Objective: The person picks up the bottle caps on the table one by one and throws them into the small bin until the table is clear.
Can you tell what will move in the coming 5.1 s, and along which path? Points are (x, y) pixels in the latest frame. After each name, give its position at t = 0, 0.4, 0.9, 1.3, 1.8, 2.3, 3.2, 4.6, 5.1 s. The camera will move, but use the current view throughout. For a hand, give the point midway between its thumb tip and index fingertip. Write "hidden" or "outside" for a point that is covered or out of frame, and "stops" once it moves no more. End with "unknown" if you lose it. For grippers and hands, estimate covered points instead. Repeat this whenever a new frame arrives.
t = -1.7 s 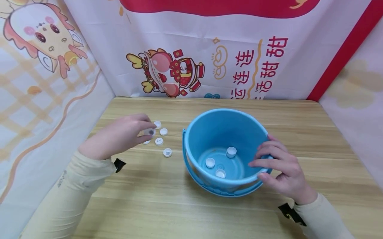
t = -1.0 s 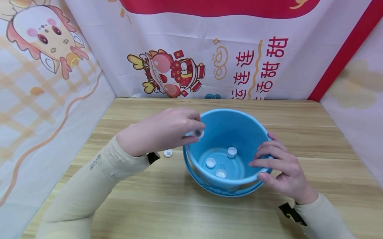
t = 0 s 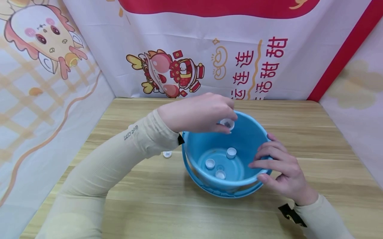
white bottle cap: (227, 123) (239, 164) stops
white bottle cap: hidden hidden hidden hidden (132, 129) (133, 127) (133, 129) (137, 110) (169, 109)
left hand: (230, 131) (225, 130) (196, 129) (172, 126) (143, 124) (134, 126) (133, 131) (139, 113) (172, 113)

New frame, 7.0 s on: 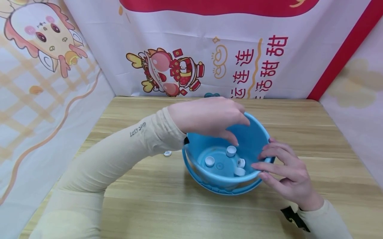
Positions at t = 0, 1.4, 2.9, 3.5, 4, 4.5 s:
white bottle cap: (146, 139) (146, 139) (147, 138) (146, 138) (145, 131) (162, 112)
left hand: (239, 136) (151, 132) (142, 141) (142, 142) (145, 133) (161, 115)

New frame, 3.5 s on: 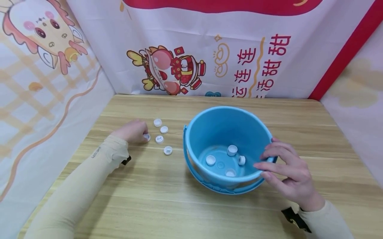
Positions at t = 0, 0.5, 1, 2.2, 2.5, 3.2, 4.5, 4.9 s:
white bottle cap: (147, 137) (146, 130) (164, 110) (233, 122) (235, 130) (230, 160) stops
left hand: (143, 140) (145, 132) (163, 114) (233, 126) (236, 126) (214, 116) (165, 150) (166, 154)

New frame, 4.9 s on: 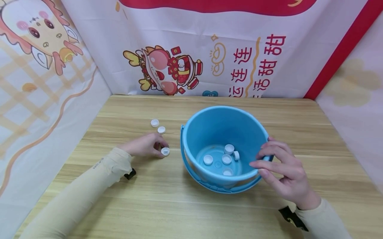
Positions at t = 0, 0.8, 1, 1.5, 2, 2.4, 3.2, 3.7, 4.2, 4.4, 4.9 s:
white bottle cap: (165, 151) (162, 132) (167, 124) (206, 102) (224, 101) (227, 103) (216, 153) stops
left hand: (164, 154) (162, 134) (166, 127) (203, 105) (221, 103) (224, 104) (213, 114) (180, 114) (158, 132) (157, 139) (157, 141)

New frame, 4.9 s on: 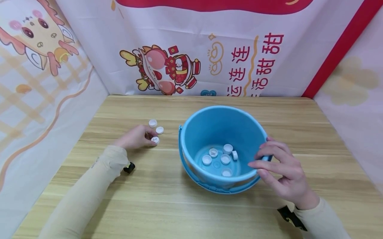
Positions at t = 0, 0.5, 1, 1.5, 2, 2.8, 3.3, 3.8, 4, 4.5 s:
white bottle cap: (155, 140) (153, 135) (162, 123) (194, 116) (226, 107) (231, 134) (209, 150) stops
left hand: (155, 142) (153, 136) (162, 123) (192, 117) (224, 109) (235, 118) (220, 112) (180, 109) (168, 117) (160, 129)

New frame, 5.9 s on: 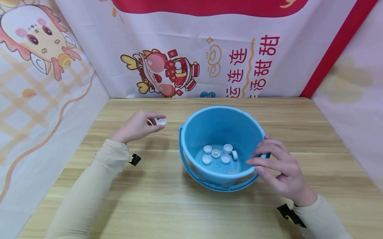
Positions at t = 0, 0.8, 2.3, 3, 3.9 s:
white bottle cap: (161, 121) (195, 111) (218, 165) hidden hidden
left hand: (163, 123) (197, 113) (231, 109) (176, 110) (154, 124)

